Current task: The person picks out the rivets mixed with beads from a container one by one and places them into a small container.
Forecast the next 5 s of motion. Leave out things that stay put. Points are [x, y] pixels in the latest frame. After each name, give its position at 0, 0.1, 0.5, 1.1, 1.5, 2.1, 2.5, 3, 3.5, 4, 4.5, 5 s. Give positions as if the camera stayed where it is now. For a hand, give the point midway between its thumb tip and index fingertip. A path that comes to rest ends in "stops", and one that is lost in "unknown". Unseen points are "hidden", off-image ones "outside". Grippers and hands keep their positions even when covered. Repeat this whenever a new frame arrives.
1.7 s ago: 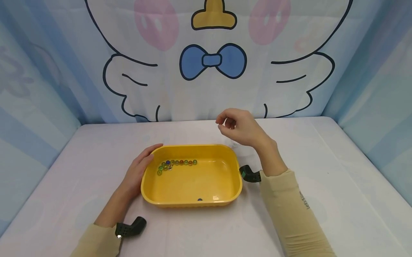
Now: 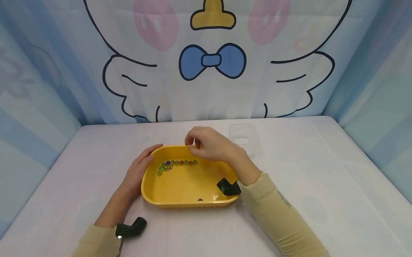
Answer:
right hand: [190, 147] [190, 147] [187, 155] [181, 163] [177, 167] [175, 169] [174, 169] [174, 168] [174, 167] [175, 169] stops

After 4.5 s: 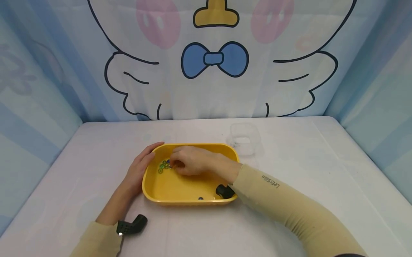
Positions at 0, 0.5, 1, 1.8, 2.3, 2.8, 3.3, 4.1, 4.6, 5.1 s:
right hand: [176, 168] [175, 170] [177, 170] [181, 163] [182, 164] [183, 164] [182, 169] [180, 173] [181, 175] [183, 171]

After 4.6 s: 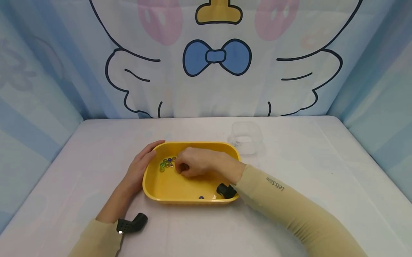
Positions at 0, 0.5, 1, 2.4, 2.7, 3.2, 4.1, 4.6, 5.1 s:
small silver rivet: [176, 168] [177, 167] [179, 164] [187, 148] [188, 146] [195, 138] [217, 124] [226, 123] [236, 121]
right hand: [182, 173] [184, 170] [183, 165] [190, 150] [192, 147] [198, 140] [220, 127] [229, 126] [238, 124]

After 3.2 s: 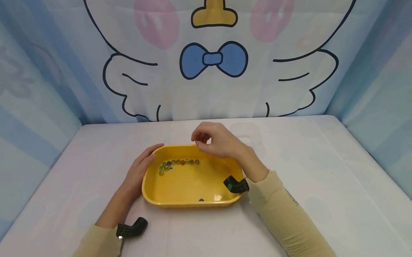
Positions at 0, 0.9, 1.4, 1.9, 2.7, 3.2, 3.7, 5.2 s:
small silver rivet: [194, 141] [216, 127] [225, 125] [234, 123] [239, 127] [239, 125] hidden hidden
right hand: [197, 142] [218, 129] [228, 127] [236, 125] [241, 129] [241, 128] [239, 124] [219, 127]

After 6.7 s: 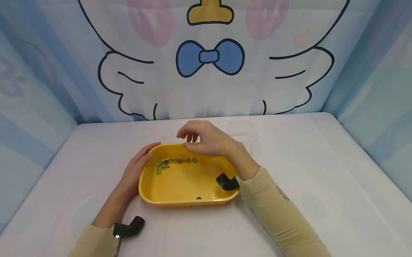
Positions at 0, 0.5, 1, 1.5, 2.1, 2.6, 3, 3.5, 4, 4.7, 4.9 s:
small silver rivet: [168, 167] [168, 167] [168, 167] [168, 167] [167, 168] [166, 168] [166, 169] [171, 169] [173, 166] [176, 155] [178, 151]
right hand: [184, 141] [181, 149] [175, 159] [172, 165] [169, 171] [172, 173] [171, 172] [176, 174] [179, 171] [181, 157] [182, 153]

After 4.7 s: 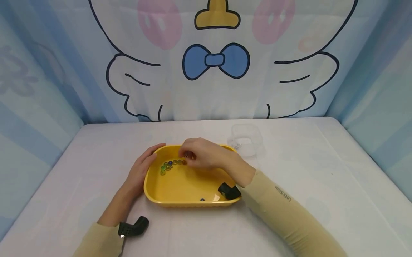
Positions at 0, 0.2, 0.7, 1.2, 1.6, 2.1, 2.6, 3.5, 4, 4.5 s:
small silver rivet: [181, 156] [183, 153] [189, 145] [199, 136] [207, 132] [221, 126] [229, 125] [240, 127] hidden hidden
right hand: [185, 159] [187, 155] [193, 146] [202, 137] [211, 134] [224, 129] [233, 128] [243, 128] stops

